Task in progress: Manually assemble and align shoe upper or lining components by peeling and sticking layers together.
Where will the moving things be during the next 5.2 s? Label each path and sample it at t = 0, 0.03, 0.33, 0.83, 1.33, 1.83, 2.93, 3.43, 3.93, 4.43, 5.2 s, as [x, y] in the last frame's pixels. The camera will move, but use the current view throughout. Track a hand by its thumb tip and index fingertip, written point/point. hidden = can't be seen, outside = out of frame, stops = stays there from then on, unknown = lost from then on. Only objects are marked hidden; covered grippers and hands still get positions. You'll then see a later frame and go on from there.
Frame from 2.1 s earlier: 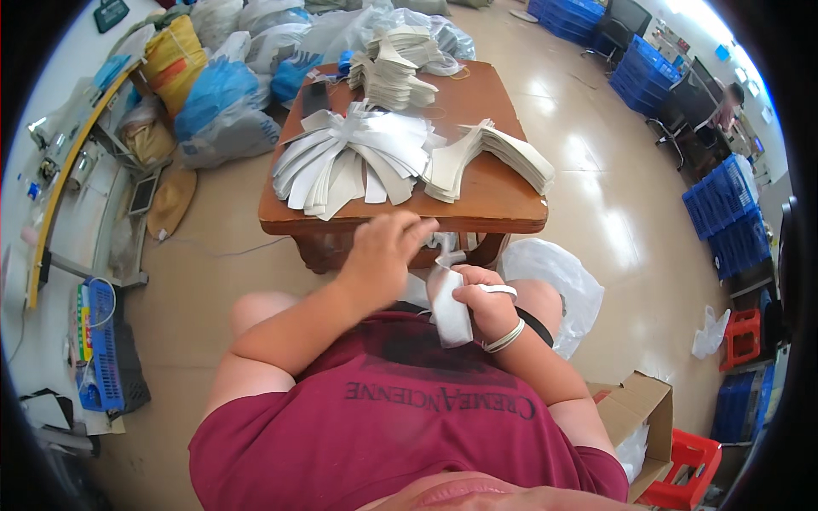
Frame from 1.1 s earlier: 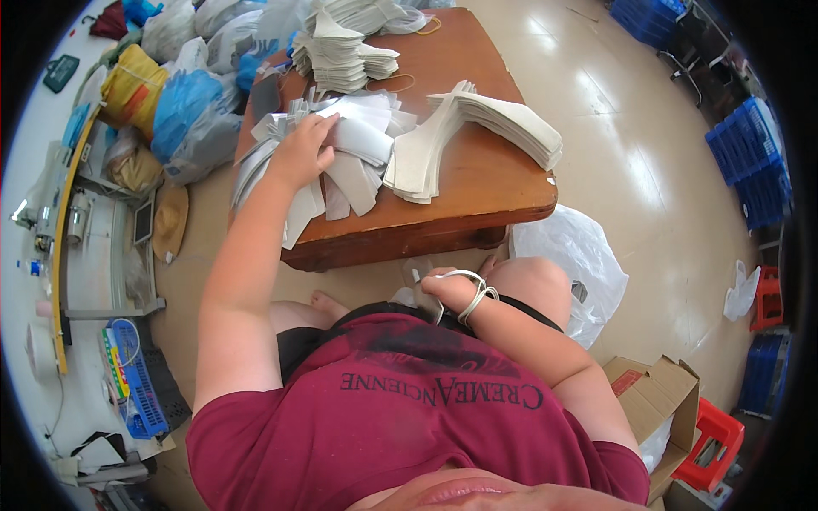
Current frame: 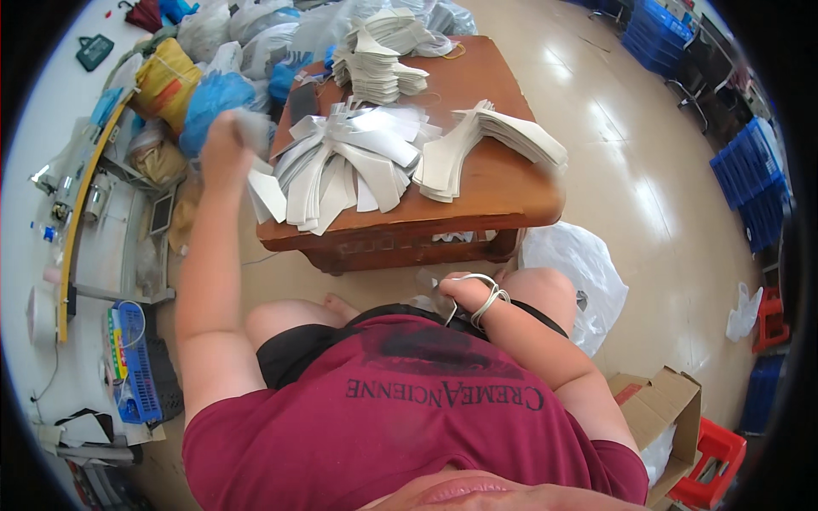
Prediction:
cream Y-shaped shoe piece: [432, 287] [431, 287] [430, 288] [432, 282] [430, 284] [432, 290] [433, 286] [442, 286] [469, 249] [441, 261] [459, 262]
cream Y-shaped shoe piece: hidden hidden hidden hidden hidden hidden hidden hidden [446, 261] [411, 290] [431, 277]
bunch of cream shoe pieces with glossy backing: [257, 153] [269, 141] [371, 138] [360, 150] [218, 142] [187, 163] [321, 149] [312, 164] stops
bunch of translucent backing film: [423, 304] [422, 304] [420, 304] [424, 298] [429, 302] [428, 306] [431, 303] [433, 302] [419, 320] [437, 328] [438, 324]
left hand: [243, 125]/[239, 116] [254, 128]/[254, 115] [347, 138]/[348, 134] [337, 138]/[337, 130] [188, 140]/[185, 131] [154, 128]/[170, 137] [277, 153]/[290, 151] [316, 177]/[331, 178] [442, 243]/[459, 238] [418, 237]/[438, 235] [437, 255]/[453, 244]
right hand: [438, 285]/[439, 294] [438, 286]/[438, 294] [432, 286]/[434, 295] [438, 281]/[437, 290] [437, 284]/[436, 291] [439, 284]/[438, 291] [443, 280]/[444, 288] [447, 278]/[447, 280] [426, 300]/[446, 303] [428, 303]/[444, 310] [426, 293]/[437, 294]

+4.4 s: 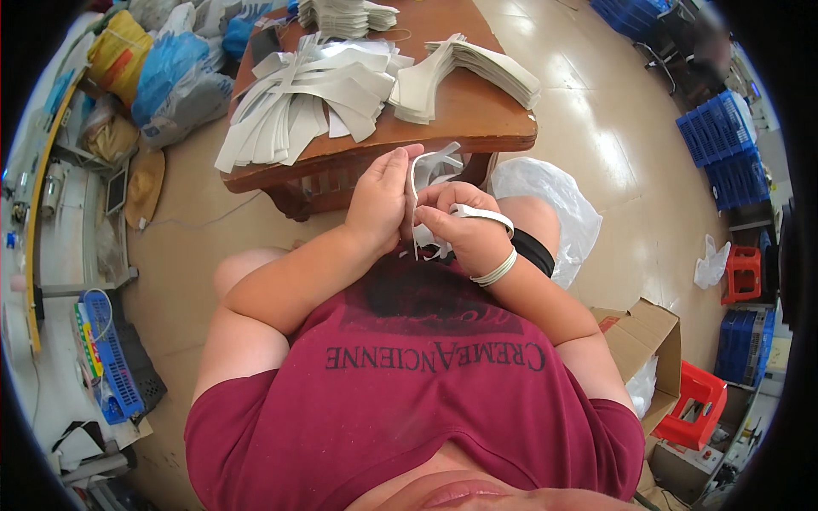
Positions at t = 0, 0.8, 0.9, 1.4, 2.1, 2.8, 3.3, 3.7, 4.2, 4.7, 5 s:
cream Y-shaped shoe piece: [429, 172] [447, 175] [453, 176] [442, 177] [478, 195] [463, 223] [466, 217] [427, 199] [397, 170] [415, 166] [422, 122]
cream Y-shaped shoe piece: [414, 185] [431, 176] [435, 174] [432, 184] [158, 157] [307, 2] [286, 80] [292, 89] stops
bunch of translucent backing film: [432, 240] [429, 240] [425, 241] [425, 230] [446, 223] [430, 226] [437, 222] [427, 228] [416, 234] [431, 219] [426, 219]
left hand: [403, 150]/[422, 151] [424, 167]/[437, 160] [435, 175]/[434, 158] [437, 193]/[442, 165] [112, 148]/[123, 161] [255, 30]/[267, 32] [258, 108]/[246, 101] [374, 162]/[389, 164] [370, 160]/[386, 155] [380, 129]/[374, 123] [407, 119]/[407, 106]
right hand: [420, 215]/[438, 220] [415, 208]/[426, 209] [412, 209]/[420, 207] [431, 202]/[449, 204] [508, 205]/[515, 206] [465, 215]/[480, 214] [468, 209]/[484, 209] [460, 201]/[485, 199] [465, 192]/[484, 196] [469, 228]/[470, 221] [452, 240]/[447, 238]

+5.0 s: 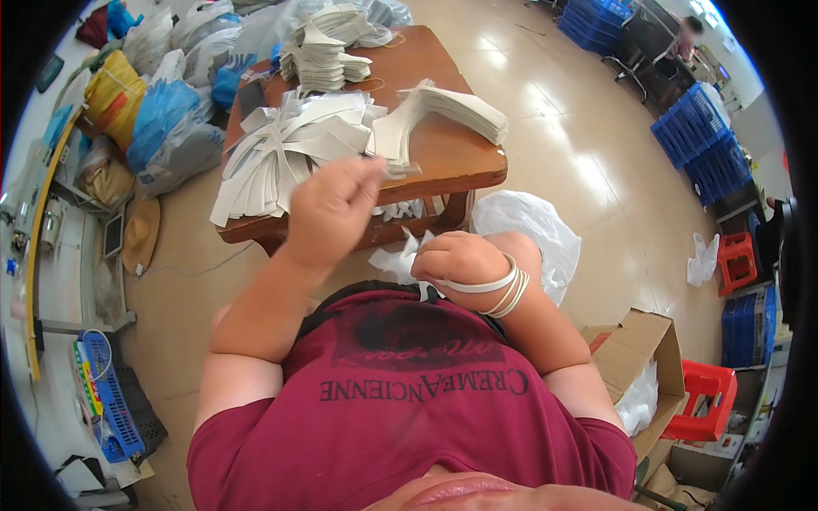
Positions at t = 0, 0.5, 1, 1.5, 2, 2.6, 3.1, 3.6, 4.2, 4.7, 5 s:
cream Y-shaped shoe piece: [390, 172] [419, 226] [421, 235] [421, 235] [411, 233] [416, 243] [413, 233] [408, 235] [397, 224] [402, 247] [412, 251]
bunch of translucent backing film: [403, 259] [425, 268] [425, 270] [416, 273] [409, 275] [418, 273] [406, 277] [408, 268] [404, 262] [421, 266] [430, 269]
left hand: [377, 171]/[376, 159] [411, 232]/[415, 222] [405, 248]/[421, 233] [411, 235]/[416, 229] [408, 238]/[410, 234] [402, 240]/[415, 229] [404, 232]/[405, 231] [403, 224]/[407, 220] [383, 205]/[391, 213] [402, 210]/[409, 217] [421, 240]/[429, 228]
right hand: [428, 277]/[423, 275] [431, 239]/[427, 231] [436, 238]/[432, 228] [430, 243]/[427, 231] [425, 245]/[419, 236] [431, 248]/[433, 239] [424, 246]/[419, 237] [425, 242]/[420, 230] [433, 244]/[432, 245] [446, 227]/[448, 228] [442, 219]/[446, 219]

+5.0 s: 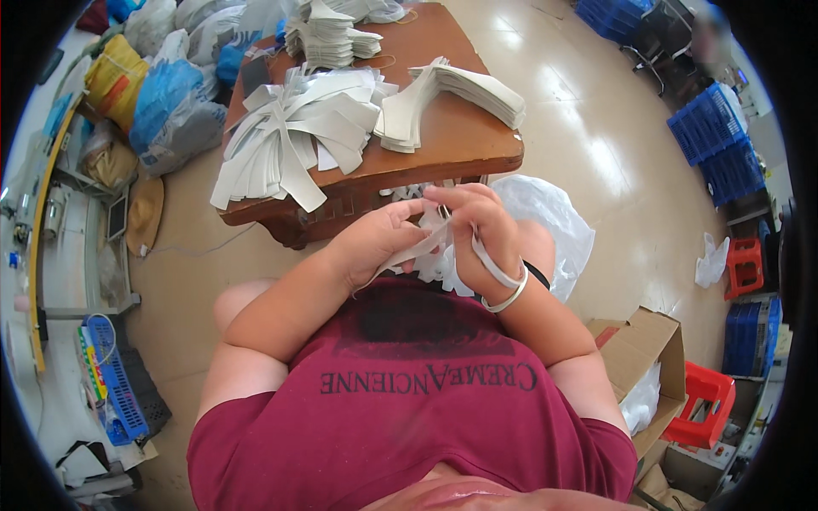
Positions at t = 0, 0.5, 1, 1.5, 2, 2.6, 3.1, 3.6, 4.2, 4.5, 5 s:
cream Y-shaped shoe piece: [422, 240] [349, 174] [233, 141] [444, 146] [460, 115] [440, 71] [436, 72] stops
bunch of translucent backing film: [441, 262] [446, 251] [491, 242] [453, 234] [467, 219] [481, 161] [476, 171] [473, 189] [431, 204] [430, 200] [405, 225]
left hand: [431, 228]/[441, 215] [292, 139]/[285, 117] [216, 147]/[222, 129] [409, 170]/[450, 126] [444, 144]/[469, 108] [423, 86]/[430, 63] [417, 90]/[421, 67] [414, 82]/[399, 63] [367, 105]/[374, 101] [344, 98]/[351, 93] [281, 140]/[262, 129]
right hand: [456, 209]/[460, 210] [506, 244]/[511, 241] [599, 221]/[589, 228] [457, 195]/[445, 181] [530, 158]/[531, 162] [513, 89]/[522, 103] [503, 96]/[506, 102] [435, 131]/[447, 139] [401, 143]/[411, 141] [399, 149]/[419, 149] [394, 217]/[401, 204]

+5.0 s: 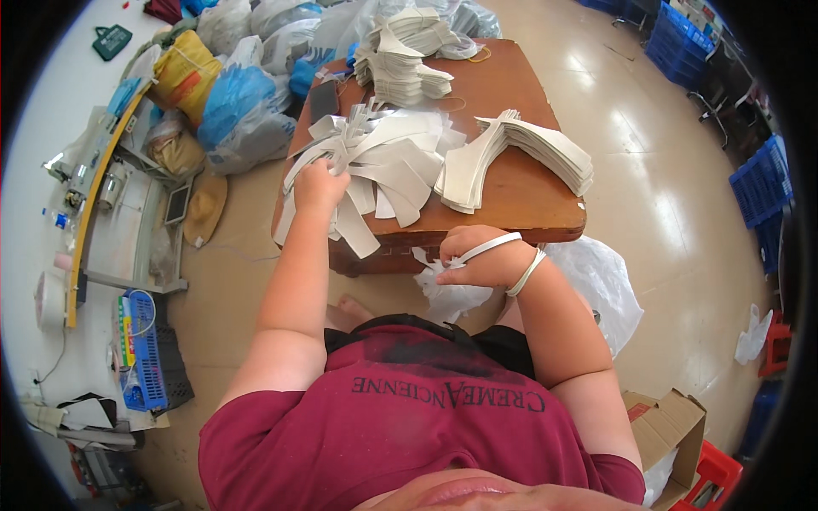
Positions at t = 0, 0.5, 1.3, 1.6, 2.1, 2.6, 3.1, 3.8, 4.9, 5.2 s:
cream Y-shaped shoe piece: [337, 166] [316, 140] [314, 182] [381, 243] [417, 251] [413, 268] [422, 250] [419, 259] [331, 163] [454, 141]
bunch of translucent backing film: [451, 290] [440, 290] [411, 293] [391, 300] [427, 298] [423, 306] [423, 307] [422, 302] [471, 312] [468, 285]
left hand: [342, 175]/[323, 161] [296, 140]/[290, 141] [316, 184]/[307, 159] [373, 249]/[374, 227] [412, 266]/[423, 253] [412, 277]/[418, 268] [415, 255]/[419, 252] [408, 228]/[421, 232] [297, 134]/[318, 133] [435, 141]/[422, 102]
right hand: [441, 281]/[451, 266] [437, 266]/[446, 254] [412, 278]/[416, 267] [425, 325]/[422, 317] [445, 270]/[437, 258] [441, 274]/[433, 250] [435, 274]/[431, 258] [442, 267]/[434, 255] [463, 295]/[476, 274] [494, 240]/[493, 215]

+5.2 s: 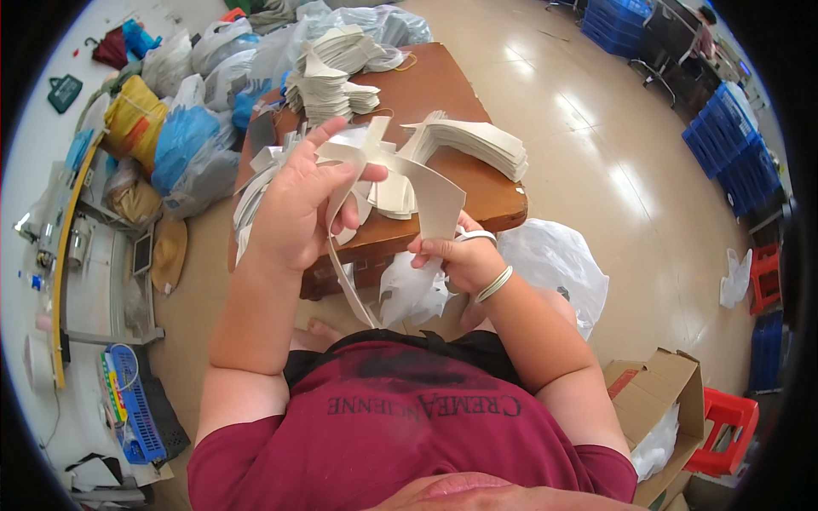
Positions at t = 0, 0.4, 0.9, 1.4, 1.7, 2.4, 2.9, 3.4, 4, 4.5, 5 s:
cream Y-shaped shoe piece: [373, 153] [388, 153] [431, 120] [432, 128] [431, 131] stops
bunch of translucent backing film: [414, 289] [476, 254] [486, 227] [486, 235] [487, 240] [438, 271] [421, 274] [442, 273] [389, 307] [354, 328] [375, 339]
cream Y-shaped shoe piece: [362, 300] [362, 300] [362, 300] [362, 300] [362, 300] [362, 300] [362, 300] [368, 307] [381, 321] [346, 312] [396, 253]
left hand: [347, 158]/[338, 122] [373, 145]/[378, 132] [420, 131]/[423, 124] [419, 144]/[417, 130] [418, 153]/[417, 129] [341, 331]/[353, 325] [382, 307]/[395, 301] [378, 325]/[392, 324] [327, 358]/[322, 354] [325, 324]/[318, 325] [301, 284]/[318, 264]
right hand: [430, 241]/[429, 217] [501, 173]/[518, 180] [506, 136]/[514, 149] [511, 140]/[522, 153] [484, 160]/[501, 168] [449, 234]/[463, 243] [457, 252]/[471, 254] [450, 248]/[472, 250] [376, 300]/[405, 285] [346, 333]/[373, 314] [377, 310]/[406, 308]

